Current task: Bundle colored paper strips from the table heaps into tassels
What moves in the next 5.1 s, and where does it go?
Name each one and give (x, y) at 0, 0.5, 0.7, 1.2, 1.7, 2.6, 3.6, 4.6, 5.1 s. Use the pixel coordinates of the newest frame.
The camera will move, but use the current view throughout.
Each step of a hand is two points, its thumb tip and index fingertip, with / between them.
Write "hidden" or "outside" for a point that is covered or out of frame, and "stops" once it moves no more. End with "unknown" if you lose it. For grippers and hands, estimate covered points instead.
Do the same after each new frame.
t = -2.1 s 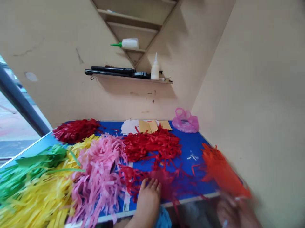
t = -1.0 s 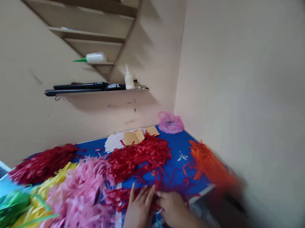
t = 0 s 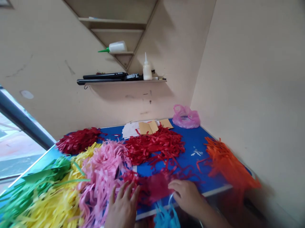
red fringed paper sheet: (155, 187) (158, 182) (156, 182) (153, 180) (156, 183) (155, 184) (160, 183) (156, 182) (153, 183)
white string with light blue tassel: (166, 215) (164, 210) (164, 208) (165, 210) (165, 212) (165, 209) (166, 215) (171, 207) (169, 209)
left hand: (133, 199)/(143, 185) (149, 192)/(157, 192) (150, 190)/(156, 190) (146, 183)/(149, 184) (150, 184)/(150, 188) (147, 184)/(149, 187) (152, 186)/(155, 189) (146, 188)/(152, 186) (146, 183)/(146, 189)
right hand: (177, 191)/(167, 188) (170, 166)/(171, 154) (167, 190)/(163, 174) (167, 178)/(164, 178) (166, 178)/(165, 179) (165, 177)/(165, 181) (174, 171)/(172, 162) (166, 180)/(160, 180) (164, 176)/(166, 178)

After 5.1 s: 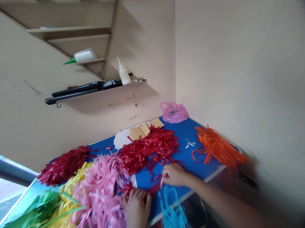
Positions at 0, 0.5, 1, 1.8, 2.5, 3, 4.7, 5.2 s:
red fringed paper sheet: (155, 189) (154, 188) (158, 183) (156, 186) (158, 181) (158, 183) (168, 223) outside
white string with light blue tassel: (173, 212) (172, 214) (174, 210) (174, 214) (172, 199) (174, 216) outside (181, 219)
left hand: (147, 191)/(149, 197) (147, 191)/(150, 191) (154, 188)/(156, 188) (149, 187)/(151, 191) (152, 184)/(155, 185) (152, 187)/(155, 188) (169, 222)/(170, 219) unknown
right hand: (164, 179)/(166, 180) (164, 180)/(165, 178) (165, 180)/(164, 181) (165, 177)/(167, 178) (163, 179)/(164, 179) (166, 178)/(167, 181) (176, 225)/(181, 225) (174, 192)/(173, 190)

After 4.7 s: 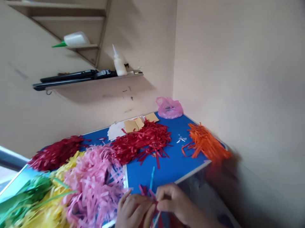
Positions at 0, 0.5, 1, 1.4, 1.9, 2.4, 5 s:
red fringed paper sheet: (150, 206) (145, 212) (141, 218) (140, 224) (140, 223) (140, 227) outside
white string with light blue tassel: (156, 217) (162, 203) (162, 209) (151, 225) (153, 223) (152, 227) (150, 221)
right hand: (156, 207)/(161, 207) (159, 181)/(159, 178) (173, 152)/(171, 151) (143, 207)/(142, 207) (149, 214)/(143, 210) (147, 215)/(144, 215) (138, 214)/outside

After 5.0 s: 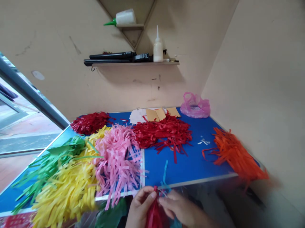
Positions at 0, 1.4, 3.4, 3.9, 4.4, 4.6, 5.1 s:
red fringed paper sheet: (154, 210) (147, 208) stops
pink fringed paper sheet: hidden hidden (109, 154) (126, 125) (158, 162) (156, 161) (156, 159)
white string with light blue tassel: (169, 206) (156, 203) hidden hidden hidden hidden (166, 199)
left hand: (156, 193)/(154, 192) (150, 172)/(150, 169) (100, 145)/(101, 148) (128, 135)/(132, 132) (158, 174)/(166, 167) (157, 173)/(164, 165) (154, 177)/(161, 166)
right hand: (159, 196)/(174, 219) (171, 174)/(171, 178) (116, 170)/(118, 162) (124, 185)/(123, 185) unknown

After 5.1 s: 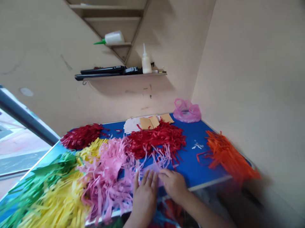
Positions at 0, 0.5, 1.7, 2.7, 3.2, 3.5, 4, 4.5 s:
pink fringed paper sheet: (152, 173) (155, 179) (155, 183) (154, 180) (153, 175) (154, 176) (156, 180) (156, 182)
left hand: (151, 193)/(157, 180) (157, 192)/(161, 183) (146, 182)/(146, 185) (152, 190)/(152, 184) (146, 180)/(148, 184) (146, 180)/(149, 184) (150, 185)/(152, 187) (150, 187)/(153, 187)
right hand: (165, 181)/(158, 179) (195, 192)/(182, 170) (163, 177)/(162, 177) (160, 180)/(160, 182) (162, 188)/(161, 181) (163, 182)/(162, 180) (180, 170)/(178, 169) (183, 167)/(179, 161)

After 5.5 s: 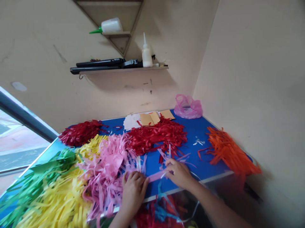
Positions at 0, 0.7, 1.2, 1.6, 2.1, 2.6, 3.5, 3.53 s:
left hand: (147, 178)/(148, 182) (148, 180)/(148, 182) (149, 185)/(154, 185) (147, 179)/(148, 184) (147, 176)/(147, 179) (150, 181)/(152, 180) (148, 177)/(149, 178) (148, 177)/(150, 177)
right hand: (166, 172)/(166, 174) (163, 178)/(161, 169) (163, 180)/(162, 182) (162, 172)/(163, 176) (164, 172)/(163, 171) (162, 175)/(162, 177) (166, 170)/(164, 170) (166, 170)/(164, 170)

